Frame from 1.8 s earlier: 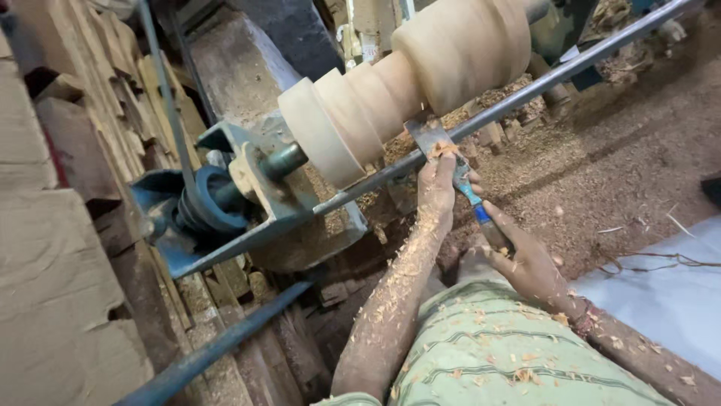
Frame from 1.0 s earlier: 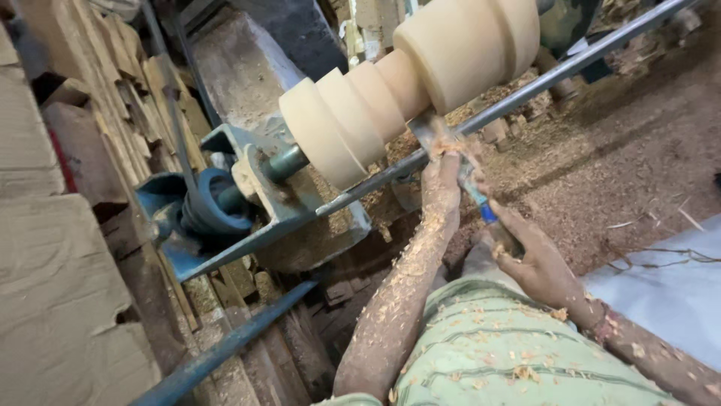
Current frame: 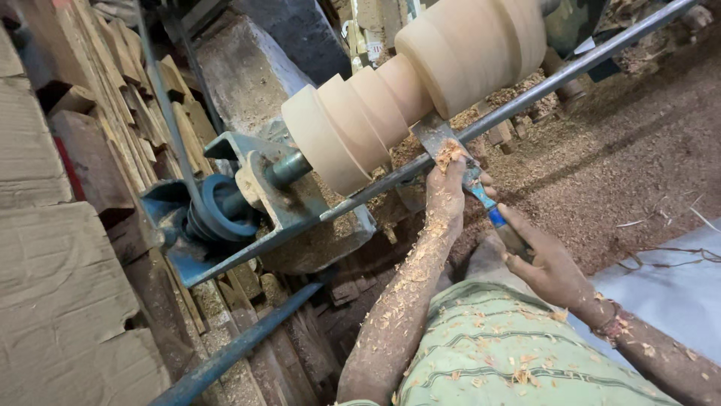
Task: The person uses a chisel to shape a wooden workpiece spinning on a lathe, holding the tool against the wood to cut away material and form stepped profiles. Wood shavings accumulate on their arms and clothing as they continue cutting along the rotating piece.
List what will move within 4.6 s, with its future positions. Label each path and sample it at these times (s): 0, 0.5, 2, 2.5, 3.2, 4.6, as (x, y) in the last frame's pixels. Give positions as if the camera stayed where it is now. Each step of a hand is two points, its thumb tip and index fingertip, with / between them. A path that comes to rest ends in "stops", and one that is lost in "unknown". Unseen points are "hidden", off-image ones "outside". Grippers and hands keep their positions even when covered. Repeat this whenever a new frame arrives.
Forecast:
wide flat chisel with blue collar: (474, 186) (467, 191) (465, 194) (471, 191) (462, 194) (468, 191)
right hand: (504, 258)/(504, 206) (492, 266)/(495, 211) (487, 269)/(493, 215) (498, 261)/(499, 208) (485, 269)/(488, 214) (493, 265)/(496, 210)

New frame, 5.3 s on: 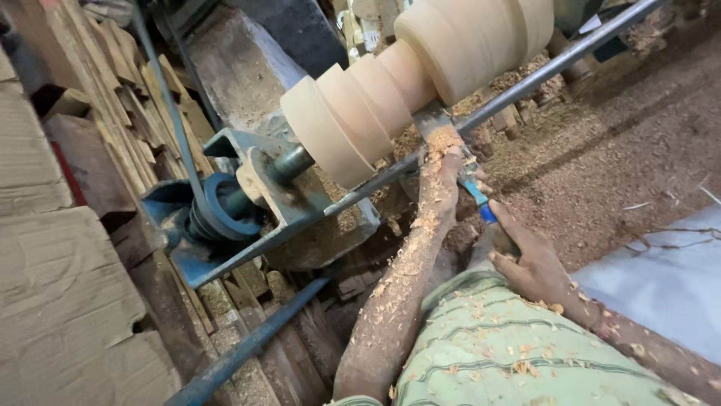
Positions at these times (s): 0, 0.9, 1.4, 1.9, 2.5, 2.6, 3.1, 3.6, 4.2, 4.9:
wide flat chisel with blue collar: (471, 185) (470, 182) (471, 183) (518, 227) (470, 185) (464, 183) (462, 185) (467, 181) (462, 186) (470, 182)
left hand: (453, 150)/(465, 156) (457, 149)/(468, 155) (458, 150)/(469, 157) (440, 189)/(478, 181) (447, 147)/(462, 154) (442, 145)/(459, 153) (446, 146)/(461, 153) (448, 143)/(463, 148) (444, 149)/(457, 153) (451, 143)/(463, 146)
right hand: (494, 258)/(498, 201) (496, 257)/(500, 201) (501, 259)/(502, 204) (564, 292)/(560, 238) (495, 261)/(498, 205) (487, 261)/(492, 202) (485, 263)/(488, 206) (494, 260)/(496, 202) (487, 267)/(490, 206) (499, 258)/(499, 202)

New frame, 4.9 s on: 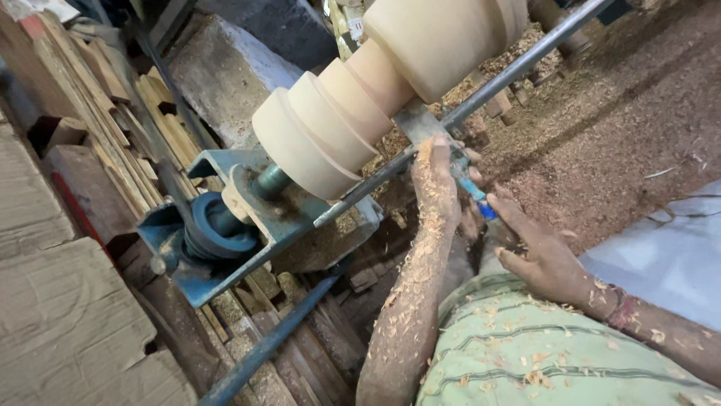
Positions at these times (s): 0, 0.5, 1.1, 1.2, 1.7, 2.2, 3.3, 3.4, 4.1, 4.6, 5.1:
right hand: (499, 255)/(495, 196) (488, 263)/(485, 204) (499, 254)/(494, 198) (499, 254)/(495, 199) (488, 266)/(485, 207) (487, 263)/(486, 204) (497, 254)/(496, 196) (496, 257)/(493, 199) (508, 248)/(502, 192) (501, 256)/(500, 197) (491, 257)/(493, 199)

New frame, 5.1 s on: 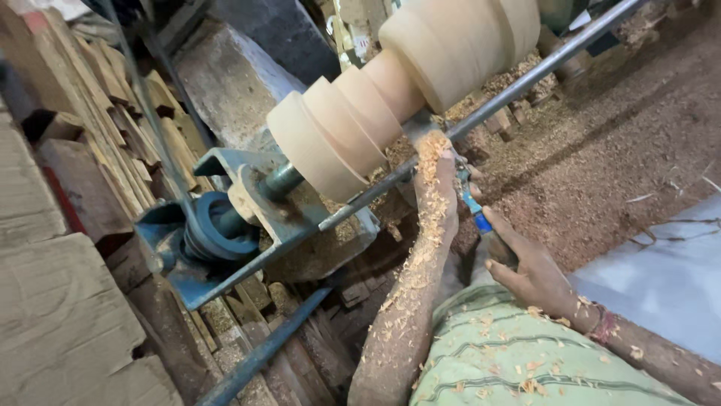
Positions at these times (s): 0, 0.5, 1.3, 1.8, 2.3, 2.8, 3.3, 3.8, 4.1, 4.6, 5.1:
wide flat chisel with blue collar: (465, 193) (458, 192) (451, 198) (455, 194) (530, 241) (507, 223) (466, 192) (459, 196) (459, 193) (472, 198) (474, 191)
left hand: (447, 152)/(457, 155) (440, 153)/(452, 159) (436, 156)/(447, 159) (440, 155)/(450, 156) (493, 226)/(508, 221) (479, 197)/(501, 190) (436, 156)/(459, 161) (433, 156)/(449, 162) (434, 154)/(448, 159) (447, 158)/(466, 167) (451, 145)/(463, 150)
right hand: (491, 268)/(493, 211) (489, 268)/(486, 209) (476, 274)/(475, 211) (484, 274)/(484, 214) (578, 298)/(574, 251) (551, 287)/(539, 232) (496, 268)/(494, 209) (490, 272)/(488, 214) (488, 271)/(487, 210) (498, 271)/(499, 213) (497, 258)/(497, 203)

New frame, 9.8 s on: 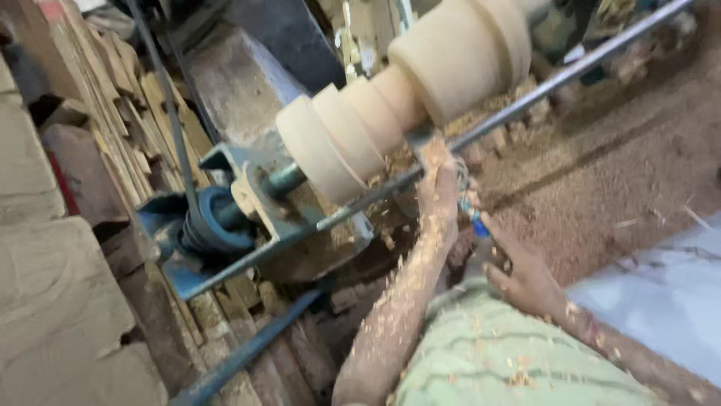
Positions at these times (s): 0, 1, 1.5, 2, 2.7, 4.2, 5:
wide flat chisel with blue collar: (463, 201) (458, 204) (513, 254) (473, 207) (463, 203) (461, 207) (456, 207)
left hand: (447, 158)/(462, 170) (444, 163)/(457, 174) (462, 209)/(472, 205) (449, 174)/(467, 177) (444, 160)/(456, 168) (444, 170)/(455, 174) (440, 165)/(452, 174)
right hand: (488, 268)/(489, 213) (478, 272)/(479, 217) (544, 307)/(544, 257) (498, 278)/(499, 223) (490, 275)/(489, 224) (481, 278)/(485, 223) (479, 277)/(481, 223)

